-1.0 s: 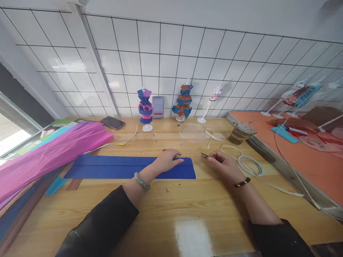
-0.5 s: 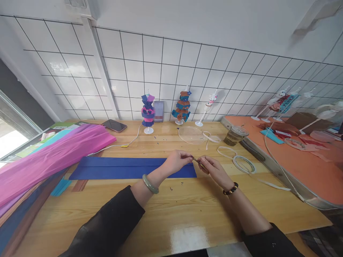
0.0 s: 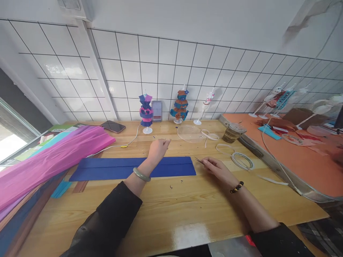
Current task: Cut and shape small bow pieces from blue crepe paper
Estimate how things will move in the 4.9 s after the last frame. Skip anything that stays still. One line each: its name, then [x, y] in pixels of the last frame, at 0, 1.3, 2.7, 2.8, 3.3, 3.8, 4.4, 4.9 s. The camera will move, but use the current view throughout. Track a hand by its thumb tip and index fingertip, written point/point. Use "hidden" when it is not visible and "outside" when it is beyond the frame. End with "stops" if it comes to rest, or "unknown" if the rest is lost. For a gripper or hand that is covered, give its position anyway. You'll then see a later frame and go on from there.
small black thread snips: [201, 161] [198, 157] [198, 162] [197, 163] [196, 163] stops
left hand: [170, 141]/[169, 149] [184, 166]/[180, 159] [182, 161]/[181, 161] stops
right hand: [204, 161]/[202, 165] [198, 160]/[196, 159] [197, 165]/[194, 163] stops

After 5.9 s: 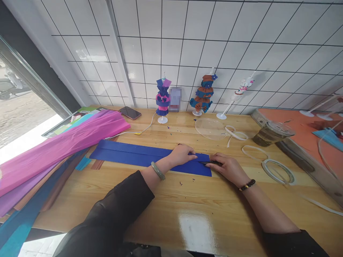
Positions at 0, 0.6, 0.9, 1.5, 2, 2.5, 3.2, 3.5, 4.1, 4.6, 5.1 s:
small black thread snips: [208, 163] [207, 163] [206, 163] [205, 163] [204, 163] [203, 163] [202, 163] stops
right hand: [208, 165]/[206, 162] [207, 165]/[207, 159] [206, 165]/[208, 162] [205, 165]/[210, 163] [204, 165]/[209, 164] [203, 165]/[208, 164] stops

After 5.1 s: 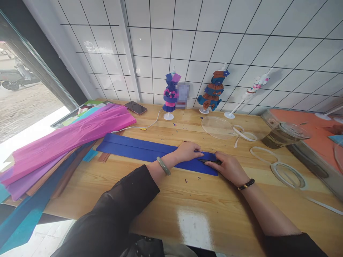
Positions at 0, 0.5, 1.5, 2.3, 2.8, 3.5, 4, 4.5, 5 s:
small black thread snips: [206, 161] [206, 161] [203, 160] [202, 161] [200, 160] [200, 160] stops
left hand: [205, 155]/[199, 156] [205, 155]/[199, 156] [205, 155]/[200, 157] [191, 152]/[188, 153] stops
right hand: [206, 163]/[216, 165] [206, 163]/[215, 165] [204, 162]/[205, 159] [203, 162]/[207, 160] [202, 161]/[206, 160] [200, 161]/[203, 157] stops

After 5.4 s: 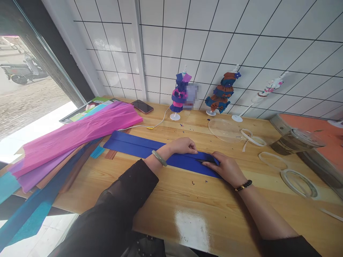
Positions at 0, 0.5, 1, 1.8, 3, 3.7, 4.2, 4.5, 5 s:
small black thread snips: [204, 161] [203, 160] [203, 161] [200, 160] [198, 160] stops
right hand: [204, 163]/[209, 161] [204, 162]/[208, 161] [203, 163]/[208, 161] [200, 161]/[206, 161] [198, 161]/[204, 161] [199, 161]/[202, 160] stops

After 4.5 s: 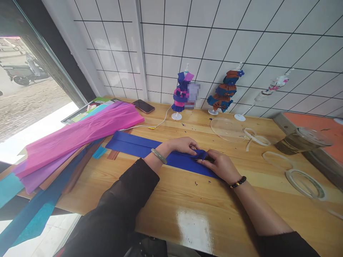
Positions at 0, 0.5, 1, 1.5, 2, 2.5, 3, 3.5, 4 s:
small black thread snips: [200, 159] [200, 159] [199, 160] [196, 159] [195, 159] stops
left hand: [196, 156]/[201, 153] [197, 156]/[201, 154] [187, 154]/[192, 152] [188, 153]/[190, 154] stops
right hand: [199, 161]/[205, 162] [199, 161]/[203, 161] [200, 161]/[204, 162] [196, 160]/[201, 160] [194, 160]/[203, 161] [194, 161]/[203, 161] [195, 161]/[200, 161] [191, 161]/[195, 158] [192, 160]/[194, 159]

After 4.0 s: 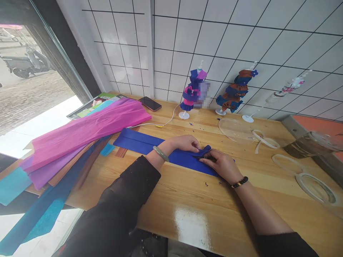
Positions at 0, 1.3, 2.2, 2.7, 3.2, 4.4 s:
small black thread snips: [202, 158] [199, 158] [198, 156] [197, 156] [196, 156] [193, 156]
left hand: [199, 153]/[197, 154] [184, 151]/[188, 149] [189, 151]/[187, 151] stops
right hand: [201, 160]/[204, 159] [198, 160]/[200, 158] [197, 159]/[200, 157] [197, 159]/[200, 157] [196, 159]/[199, 157] [192, 158]/[195, 156]

